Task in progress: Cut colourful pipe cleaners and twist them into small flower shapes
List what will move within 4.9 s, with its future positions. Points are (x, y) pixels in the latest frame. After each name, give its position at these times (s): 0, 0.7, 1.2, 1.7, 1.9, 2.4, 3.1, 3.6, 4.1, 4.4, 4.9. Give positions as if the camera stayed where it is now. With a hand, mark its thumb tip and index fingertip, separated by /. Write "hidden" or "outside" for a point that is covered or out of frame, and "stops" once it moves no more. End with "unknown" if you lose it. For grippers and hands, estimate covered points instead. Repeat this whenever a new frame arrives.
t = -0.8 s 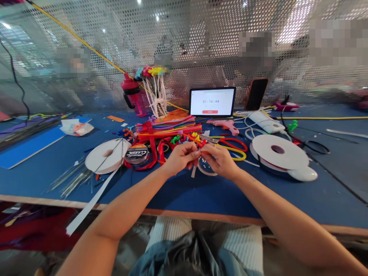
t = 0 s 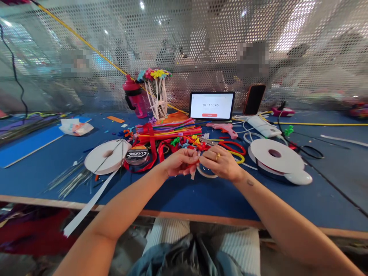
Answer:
orange pipe cleaner: (199, 157) (199, 157) (200, 156) (200, 155) (201, 156) (202, 147) (200, 149) (201, 154) stops
left hand: (200, 156)/(195, 162) (200, 155)/(196, 162) (201, 155)/(195, 162) (199, 158)/(196, 162) (202, 155)/(198, 162) (198, 149)/(194, 153) (200, 153)/(200, 152) (201, 156)/(200, 158) (200, 156)/(199, 159) (196, 149)/(194, 152) (199, 152)/(196, 154)
right hand: (203, 161)/(199, 162) (203, 160)/(202, 162) (205, 157)/(203, 160) (202, 155)/(203, 161) (203, 158)/(202, 160) (209, 144)/(204, 150) (205, 149)/(206, 155) (204, 157)/(209, 159) (200, 157)/(202, 160) (198, 160)/(199, 153) (199, 159)/(201, 160)

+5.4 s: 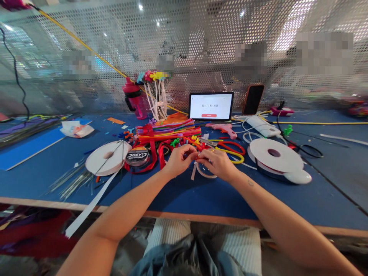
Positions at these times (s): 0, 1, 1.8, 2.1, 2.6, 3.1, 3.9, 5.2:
orange pipe cleaner: (198, 155) (206, 160) (200, 151) (199, 154) (202, 151) (196, 147) (198, 155) (200, 143)
left hand: (200, 156)/(197, 156) (204, 159)/(202, 165) (198, 152)/(200, 154) (198, 153)/(198, 157) (200, 152)/(199, 155) (195, 148)/(194, 147) (195, 155)/(200, 157) (187, 143)/(187, 143)
right hand: (199, 160)/(200, 161) (202, 155)/(206, 158) (204, 151)/(207, 160) (201, 155)/(205, 162) (205, 148)/(206, 156) (204, 151)/(202, 151) (207, 154)/(201, 157) (214, 148)/(209, 144)

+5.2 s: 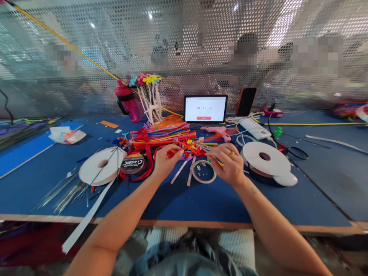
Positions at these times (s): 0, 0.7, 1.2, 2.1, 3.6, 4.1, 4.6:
orange pipe cleaner: (195, 153) (183, 125) (177, 120) (188, 119) (173, 139) (172, 139) hidden
yellow-handled scissors: (209, 150) (214, 154) (206, 155) (201, 164) (210, 156) (216, 158) (213, 162)
left hand: (183, 153)/(183, 152) (175, 146)/(175, 147) (167, 142)/(168, 144) (172, 143)/(172, 145) (174, 144)/(174, 145) (169, 141)/(173, 143) (173, 153)/(173, 154)
right hand: (208, 158)/(204, 154) (219, 155)/(226, 152) (202, 159)/(206, 160) (198, 168)/(203, 166) (209, 155)/(216, 154) (219, 157)/(228, 155) (206, 153)/(206, 152)

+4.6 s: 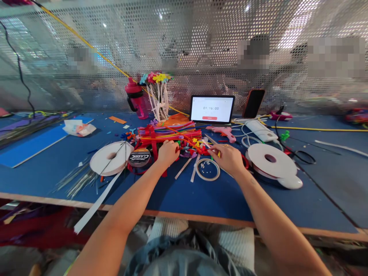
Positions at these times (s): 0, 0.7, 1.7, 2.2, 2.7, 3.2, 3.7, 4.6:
orange pipe cleaner: hidden hidden hidden (181, 135) (186, 137) (189, 145) (192, 149) (189, 148)
left hand: (178, 150)/(178, 150) (185, 148)/(186, 146) (187, 154)/(189, 152) (171, 144)/(177, 139) (178, 143)/(182, 133) (190, 155)/(188, 151) (191, 158)/(193, 159) (188, 152)/(187, 154)
right hand: (211, 151)/(211, 150) (193, 150)/(192, 146) (191, 152)/(192, 154) (189, 138)/(190, 137) (186, 137)/(186, 138) (191, 144)/(193, 147) (194, 146)/(197, 154) (194, 143)/(194, 149)

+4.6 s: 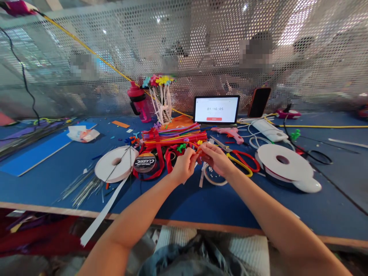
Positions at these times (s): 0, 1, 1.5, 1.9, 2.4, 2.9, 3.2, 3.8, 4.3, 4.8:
left hand: (197, 156)/(195, 159) (196, 154)/(194, 158) (194, 150)/(195, 156) (193, 149)/(194, 155) (196, 154)/(197, 158) (195, 151)/(195, 156) (199, 153)/(197, 157) (200, 155)/(199, 161) (195, 151)/(195, 155) (197, 152)/(196, 157)
right hand: (203, 147)/(203, 153) (202, 149)/(203, 153) (201, 148)/(201, 153) (202, 148)/(202, 152) (199, 150)/(200, 156) (196, 155)/(198, 155) (197, 153)/(200, 154) (200, 149)/(202, 157) (200, 147)/(202, 155) (203, 151)/(205, 157)

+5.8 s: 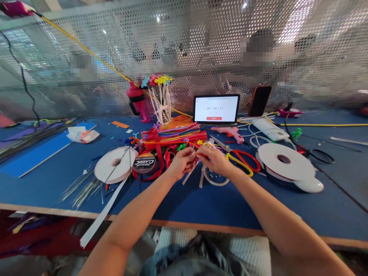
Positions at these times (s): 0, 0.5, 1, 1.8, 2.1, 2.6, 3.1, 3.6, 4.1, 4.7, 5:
right hand: (199, 157)/(196, 159) (199, 154)/(198, 158) (200, 152)/(201, 161) (199, 153)/(200, 157) (201, 154)/(200, 158) (200, 155)/(199, 158) (200, 152)/(201, 158) (202, 151)/(201, 159) (200, 155)/(201, 158) (204, 147)/(204, 153) (202, 149)/(204, 157)

